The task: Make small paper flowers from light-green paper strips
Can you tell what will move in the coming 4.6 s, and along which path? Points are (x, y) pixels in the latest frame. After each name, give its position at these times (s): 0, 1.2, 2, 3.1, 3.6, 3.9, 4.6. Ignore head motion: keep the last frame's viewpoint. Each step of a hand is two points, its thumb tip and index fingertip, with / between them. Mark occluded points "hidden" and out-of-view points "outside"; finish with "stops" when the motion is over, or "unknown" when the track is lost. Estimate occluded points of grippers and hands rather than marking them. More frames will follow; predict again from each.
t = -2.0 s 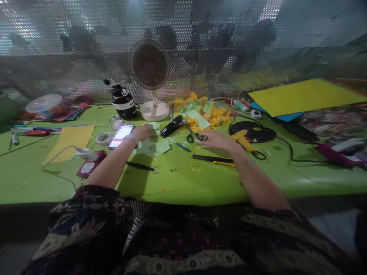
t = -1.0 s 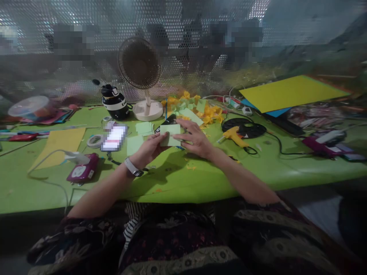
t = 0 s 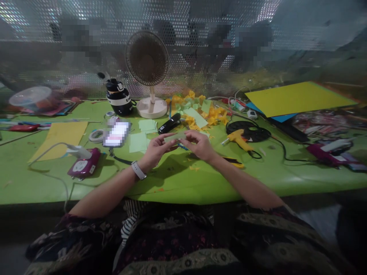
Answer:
light-green paper piece: (174, 137) (176, 139) (176, 142) (182, 137) (178, 138) stops
left hand: (177, 141)/(176, 136) (178, 142)/(177, 137) (180, 149)/(178, 139) (172, 137)/(170, 131) (177, 144)/(174, 136) (178, 144)/(174, 136) (174, 145)/(173, 135)
right hand: (179, 141)/(181, 141) (181, 136)/(187, 137) (178, 141)/(187, 144) (181, 139)/(189, 142) (178, 146)/(182, 145) (178, 147)/(182, 146) (185, 139)/(188, 139)

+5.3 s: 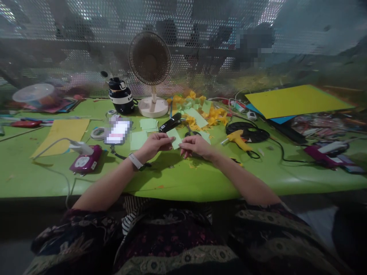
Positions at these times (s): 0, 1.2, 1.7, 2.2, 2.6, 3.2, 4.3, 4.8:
light-green paper piece: (174, 138) (178, 140) (179, 141) (180, 140) (181, 144) (178, 145) (178, 141) (179, 141)
left hand: (175, 138)/(169, 141) (178, 141)/(179, 140) (179, 141)/(180, 143) (179, 141)/(179, 143) (181, 144)/(180, 147) (183, 150)/(178, 155) (175, 144)/(173, 147) (174, 142)/(174, 143)
right hand: (177, 146)/(181, 149) (179, 139)/(182, 140) (180, 140)/(183, 141) (180, 138)/(185, 137) (179, 139)/(187, 146) (178, 142)/(186, 148) (177, 143)/(184, 148) (178, 145)/(180, 146)

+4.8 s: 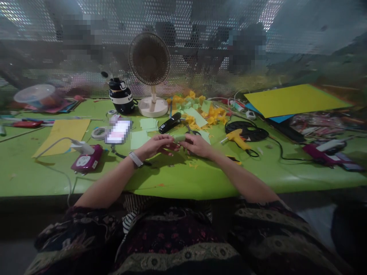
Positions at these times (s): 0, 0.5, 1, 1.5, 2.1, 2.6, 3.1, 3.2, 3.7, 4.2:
black-handled scissors: (190, 131) (190, 131) (190, 131) (190, 131) (190, 131) (190, 131) (190, 133) (190, 133) (197, 132) (186, 140)
light-green paper piece: (178, 140) (179, 139) (166, 125) (165, 126) (168, 131) (171, 134) (173, 137) (174, 137) (168, 136) (167, 135)
left hand: (174, 141)/(174, 142) (174, 139)/(173, 139) (166, 128)/(162, 129) (166, 129)/(162, 129) (169, 132)/(164, 132) (173, 137)/(169, 136) (174, 138)/(170, 137) (174, 139)/(170, 138) (171, 138)/(166, 138) (168, 136)/(164, 138)
right hand: (178, 143)/(179, 145) (178, 141)/(184, 144) (199, 139)/(200, 139) (219, 129)/(218, 130) (192, 136)/(198, 133) (190, 133)/(196, 130) unknown

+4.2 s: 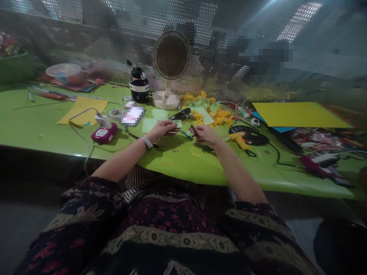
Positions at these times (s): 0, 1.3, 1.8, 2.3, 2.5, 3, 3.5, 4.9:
black-handled scissors: (194, 131) (193, 126) (194, 126) (192, 126) (192, 125) (194, 125) (193, 125) (186, 132)
light-green paper piece: (177, 124) (184, 133) (184, 132) (183, 129) (183, 128) (184, 129) (184, 129) (177, 119)
left hand: (178, 126)/(174, 127) (185, 129)/(180, 132) (184, 131)/(177, 131) (185, 130)/(179, 127) (185, 130)/(179, 126) (184, 131)/(179, 126) (183, 128)/(177, 128) (178, 120)/(172, 122)
right hand: (185, 130)/(193, 132) (185, 130)/(193, 119) (185, 129)/(193, 120) (184, 132)/(192, 120) (184, 131)/(191, 121) (185, 130)/(192, 121) (184, 131)/(191, 122) (179, 136)/(183, 135)

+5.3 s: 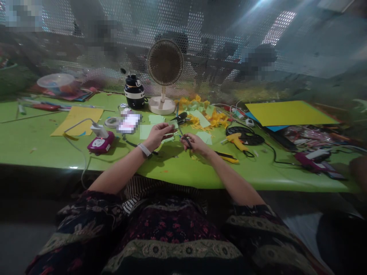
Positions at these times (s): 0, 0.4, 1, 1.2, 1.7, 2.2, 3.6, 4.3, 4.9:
black-handled scissors: (183, 137) (183, 138) (183, 137) (183, 137) (183, 138) (183, 137) (183, 138) (189, 134) (196, 129)
right hand: (179, 141)/(181, 140) (178, 143)/(181, 140) (177, 143)/(181, 140) (177, 144)/(181, 141) (177, 145)/(181, 141) (177, 145)/(181, 142) (177, 144)/(180, 142) (182, 138)/(185, 134) (189, 128)/(196, 127)

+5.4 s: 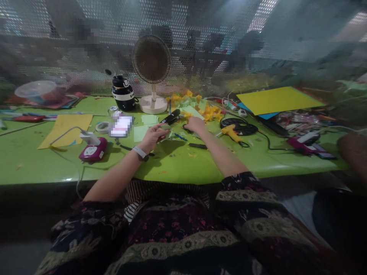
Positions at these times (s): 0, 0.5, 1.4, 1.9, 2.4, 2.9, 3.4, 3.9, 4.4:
light-green paper piece: (167, 132) (169, 131) (174, 143) (171, 147) stops
light-green paper piece: hidden hidden hidden (166, 136) (167, 135) (170, 129) (172, 130) (174, 133) (174, 133)
left hand: (169, 131)/(167, 125) (169, 129)/(162, 127) (175, 141)/(171, 139) (172, 135)/(166, 140) (171, 129)/(168, 133) (170, 128)/(165, 131) (172, 131)/(169, 132) (175, 133)/(173, 132) (174, 132)/(172, 135)
right hand: (183, 127)/(189, 125) (181, 128)/(184, 128) (197, 135)/(201, 131) (201, 131)/(205, 133) (203, 120)/(205, 126) (175, 130)/(172, 119) (173, 131)/(174, 132) (174, 131)/(177, 132) (175, 129)/(178, 132)

